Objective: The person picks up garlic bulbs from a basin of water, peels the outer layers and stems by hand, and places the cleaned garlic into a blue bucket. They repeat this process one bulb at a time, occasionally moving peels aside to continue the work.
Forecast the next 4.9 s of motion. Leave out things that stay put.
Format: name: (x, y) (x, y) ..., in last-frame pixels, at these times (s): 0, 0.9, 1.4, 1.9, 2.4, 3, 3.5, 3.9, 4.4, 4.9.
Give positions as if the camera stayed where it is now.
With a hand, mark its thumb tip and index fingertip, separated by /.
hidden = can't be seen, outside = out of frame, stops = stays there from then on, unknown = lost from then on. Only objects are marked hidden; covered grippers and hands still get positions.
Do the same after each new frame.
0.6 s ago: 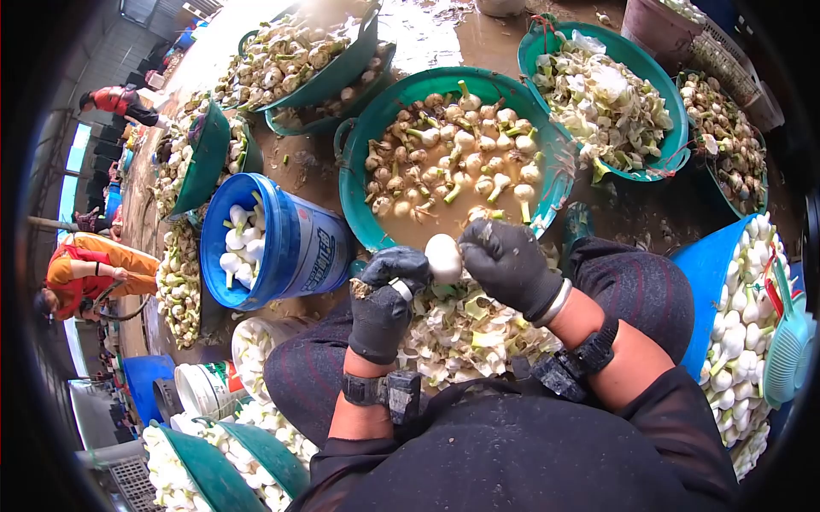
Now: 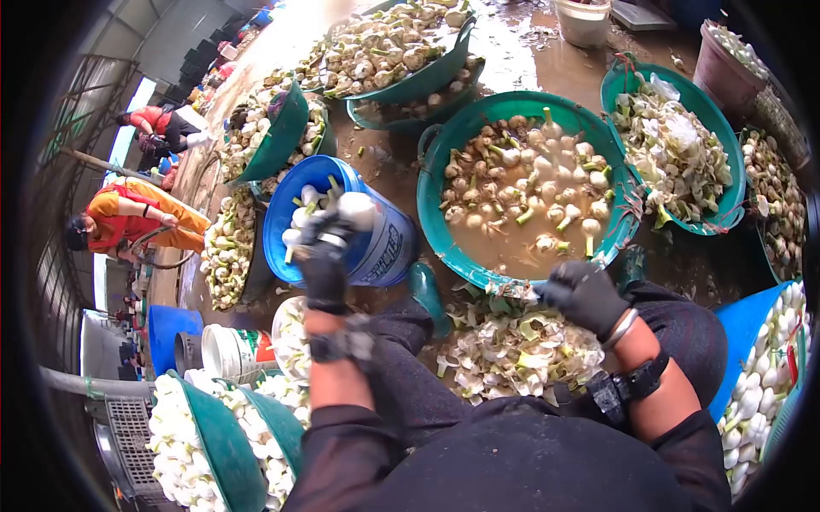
garlic bulb with brownish skin: (547, 243) (555, 248) (557, 247) (549, 251) (548, 258) (542, 272) (550, 270) (555, 279) (559, 275) (560, 283)
left hand: (340, 229)/(340, 216) (543, 242)/(546, 234) (538, 262)/(537, 225) (535, 265)/(538, 234) (536, 275)/(533, 242) (520, 284)/(526, 245) (533, 279)/(536, 244) (544, 309)/(551, 246) (561, 305)/(546, 245) (559, 309)/(555, 253)
right hand: (540, 292)/(552, 291) (619, 225)/(618, 211) (560, 263)/(557, 228) (567, 255)/(565, 248) (573, 253)/(566, 255) (611, 242)/(611, 244) (559, 286)/(557, 262) (571, 261)/(569, 266) (562, 282)/(567, 263) (583, 235)/(578, 248)

